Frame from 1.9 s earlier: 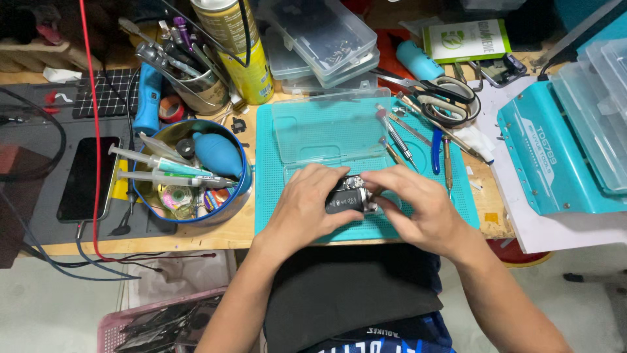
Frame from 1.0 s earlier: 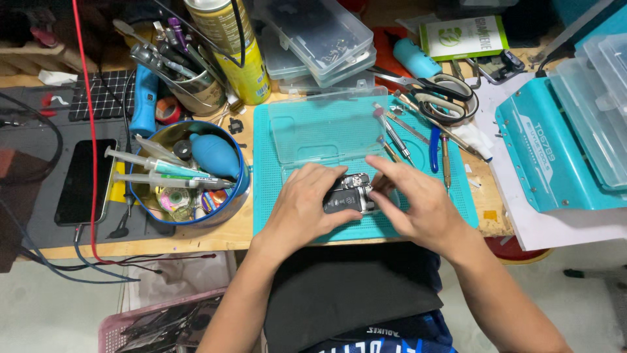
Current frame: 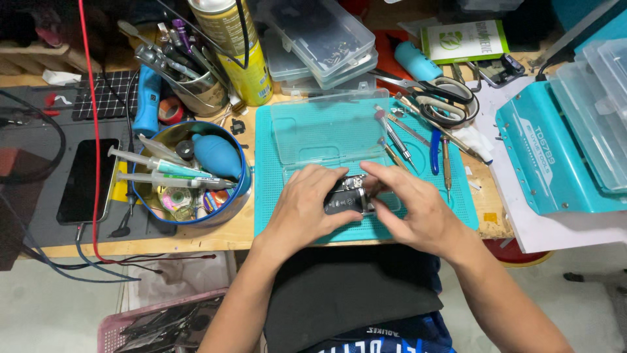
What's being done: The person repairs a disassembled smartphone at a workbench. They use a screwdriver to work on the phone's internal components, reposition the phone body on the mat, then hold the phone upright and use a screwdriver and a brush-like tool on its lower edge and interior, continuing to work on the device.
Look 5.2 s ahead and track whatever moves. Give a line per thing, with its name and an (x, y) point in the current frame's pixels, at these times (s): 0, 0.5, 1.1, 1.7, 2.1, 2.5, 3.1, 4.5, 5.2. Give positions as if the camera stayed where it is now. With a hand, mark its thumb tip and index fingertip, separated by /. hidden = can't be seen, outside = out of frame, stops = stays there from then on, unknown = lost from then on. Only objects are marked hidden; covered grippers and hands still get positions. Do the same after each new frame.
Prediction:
opened smartphone body: (338, 196) (337, 196) (337, 198) (361, 189) (358, 186) (346, 151) (343, 181) (347, 196) (346, 197)
brass precision screwdriver: (375, 187) (377, 188) (377, 183) (385, 155) (434, 144) (451, 150) (452, 160) (388, 170) (389, 135)
left hand: (357, 218)/(344, 171) (358, 218)/(344, 170) (343, 214)/(336, 166) (363, 204)/(358, 166) (358, 195)/(367, 167) (343, 153)/(345, 126) (332, 176)/(348, 140) (347, 209)/(358, 178) (335, 216)/(333, 176)
right hand: (373, 204)/(366, 161) (372, 203)/(371, 157) (376, 198)/(383, 145) (393, 152)/(395, 144) (436, 136)/(440, 132) (430, 150)/(438, 142) (432, 162)/(446, 153) (400, 148)/(391, 165) (393, 145)/(409, 160)

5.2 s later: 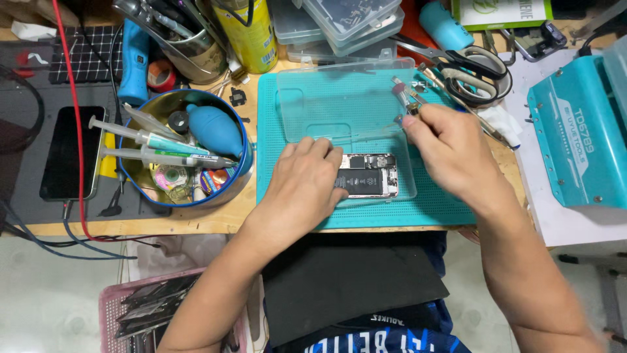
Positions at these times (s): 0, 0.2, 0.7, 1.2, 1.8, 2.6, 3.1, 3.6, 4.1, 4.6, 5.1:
opened smartphone body: (353, 176) (352, 179) (316, 166) (299, 138) (328, 163) (182, 160) (138, 163) (152, 171) (215, 160) (245, 147) (322, 131)
brass precision screwdriver: (410, 113) (409, 138) (391, 157) (399, 183) stops
left hand: (341, 196)/(340, 154) (338, 197)/(336, 159) (306, 173)/(304, 152) (285, 149)/(275, 123) (317, 165)/(310, 150) (154, 186)/(147, 159) (112, 199)/(104, 173) (125, 205)/(115, 176) (192, 192)/(184, 156) (219, 174)/(215, 136) (306, 153)/(306, 122)
right hand: (408, 122)/(423, 140) (394, 141)/(402, 132) (368, 163)/(373, 144) (416, 135)/(417, 125) (414, 137)/(416, 129) (299, 98)/(293, 84) (277, 116)/(267, 79) (275, 103)/(265, 78) (286, 58)/(280, 31) (385, 86)/(383, 74) (457, 100)/(470, 90)

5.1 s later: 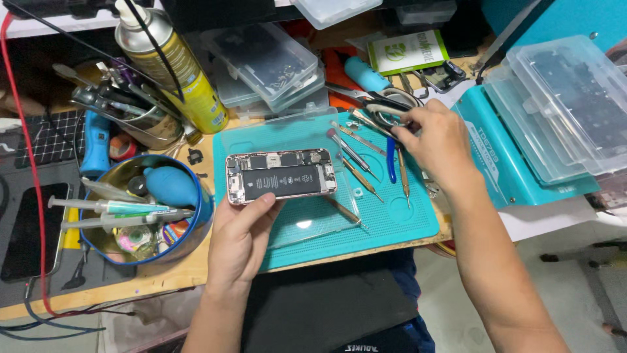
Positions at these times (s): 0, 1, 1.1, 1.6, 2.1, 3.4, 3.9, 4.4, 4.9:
opened smartphone body: (280, 175) (281, 178) (288, 177) (294, 180) (294, 177) (300, 180) (305, 183) (300, 184) (259, 183)
flat metal pry tool: (361, 139) (372, 106) (400, 103) (362, 160) (356, 167) (355, 168) (346, 168) (344, 165) (316, 147)
left hand: (267, 197)/(265, 169) (285, 186)/(282, 166) (287, 184)/(288, 166) (306, 189)/(297, 164) (306, 190)/(303, 165) (310, 194)/(307, 164) (312, 198)/(311, 168) (309, 198)/(308, 170) (290, 194)/(265, 168)
right hand: (400, 130)/(408, 120) (386, 131)/(389, 122) (391, 123)/(393, 111) (360, 166)/(359, 146) (359, 173)/(357, 168) (356, 171)/(355, 170) (351, 172)/(349, 170) (345, 172)/(345, 171) (335, 151)/(322, 150)

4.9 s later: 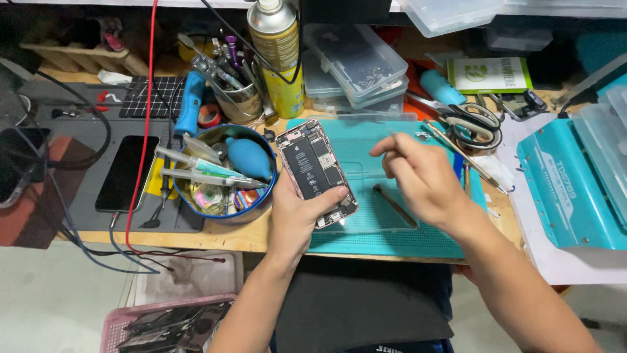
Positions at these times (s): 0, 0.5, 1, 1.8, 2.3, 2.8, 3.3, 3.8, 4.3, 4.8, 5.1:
opened smartphone body: (316, 173) (342, 170) (340, 165) (344, 161) (343, 166) (341, 166) (356, 162) (350, 161) (352, 167) (358, 175) (364, 178)
flat metal pry tool: (399, 145) hidden hidden hidden hidden hidden (535, 150) (464, 144) (473, 174) (445, 180) (438, 178)
light blue squeeze bottle with black nozzle: (442, 89) (442, 89) (435, 84) (442, 183) (432, 186) (431, 186) (509, 145) (438, 137) (446, 134) stops
left hand: (344, 189)/(324, 161) (362, 184)/(348, 154) (352, 176)/(344, 150) (353, 171)/(347, 143) (351, 176)/(346, 147) (350, 176)/(346, 146) (365, 171)/(360, 141) (363, 171)/(358, 149) (363, 184)/(359, 152) (367, 194)/(362, 151) (369, 193)/(367, 157)
right hand: (395, 157)/(381, 154) (411, 149)/(410, 144) (428, 94)/(455, 79) (449, 199)/(448, 170) (449, 202)/(443, 174) (449, 204)/(444, 174) (486, 159)/(511, 145) (436, 150)/(457, 127) (455, 173)/(438, 176) (410, 190)/(408, 187) (406, 190)/(405, 188)

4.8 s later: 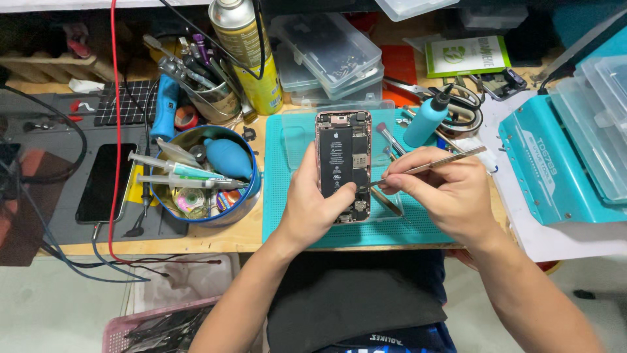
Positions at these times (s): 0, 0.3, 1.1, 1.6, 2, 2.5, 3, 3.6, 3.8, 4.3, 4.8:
opened smartphone body: (343, 167) (348, 169) (354, 176) (353, 178) (347, 173) (348, 172) (337, 156) (338, 159) (339, 159) (340, 155) (333, 153)
flat metal pry tool: (429, 166) (423, 164) (403, 161) (393, 158) (390, 155) (389, 152) (394, 154) (380, 154) (383, 151) (396, 155) (381, 168)
left hand: (352, 185)/(345, 143) (354, 184)/(350, 149) (354, 184)/(353, 152) (353, 186)/(354, 154) (347, 180)/(345, 152) (347, 177)/(349, 150) (342, 167)/(333, 143) (335, 171)/(334, 142) (336, 171)/(337, 142) (337, 167)/(335, 139) (333, 166)/(329, 136)
right hand: (395, 179)/(393, 176) (392, 179)/(391, 177) (385, 178)/(382, 178) (376, 182)/(375, 184) (371, 179)/(371, 181) (373, 174)/(371, 179) (379, 165)/(377, 154) (373, 175)/(370, 178) (374, 176)/(369, 177) (379, 173)/(376, 169) (383, 173)/(374, 159)

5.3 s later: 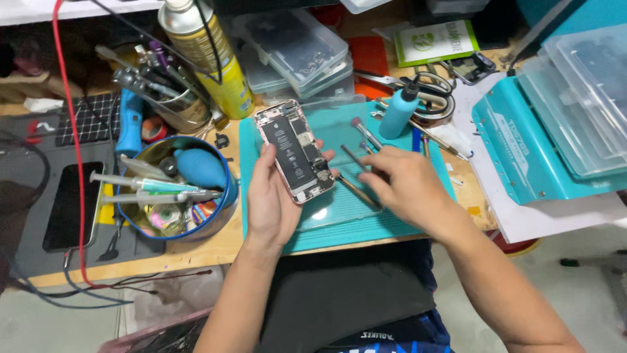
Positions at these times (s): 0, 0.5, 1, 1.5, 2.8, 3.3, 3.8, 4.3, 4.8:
opened smartphone body: (295, 151) (287, 148) (313, 150) (320, 150) (287, 158) (296, 160) (296, 159) (300, 160) (293, 157)
brass precision screwdriver: (358, 192) (358, 192) (358, 192) (358, 192) (362, 155) (366, 161) (367, 162) (366, 157) (378, 154)
flat metal pry tool: (357, 161) (382, 153) (388, 169) (397, 167) hidden hidden hidden hidden hidden
left hand: (268, 145)/(302, 130) (254, 141)/(297, 126) (278, 141)/(326, 131) (284, 140)/(331, 131) (260, 170)/(294, 139) (270, 170)/(304, 140) (273, 169)/(307, 139) (278, 170)/(305, 140) (273, 166)/(302, 139)
right hand: (365, 176)/(362, 163) (372, 157)/(386, 148) (368, 172)/(376, 164) (372, 174)/(379, 166) (357, 169)/(376, 126) (357, 175)/(381, 129) (358, 174)/(380, 129) (348, 176)/(375, 117) (367, 167)/(398, 103)

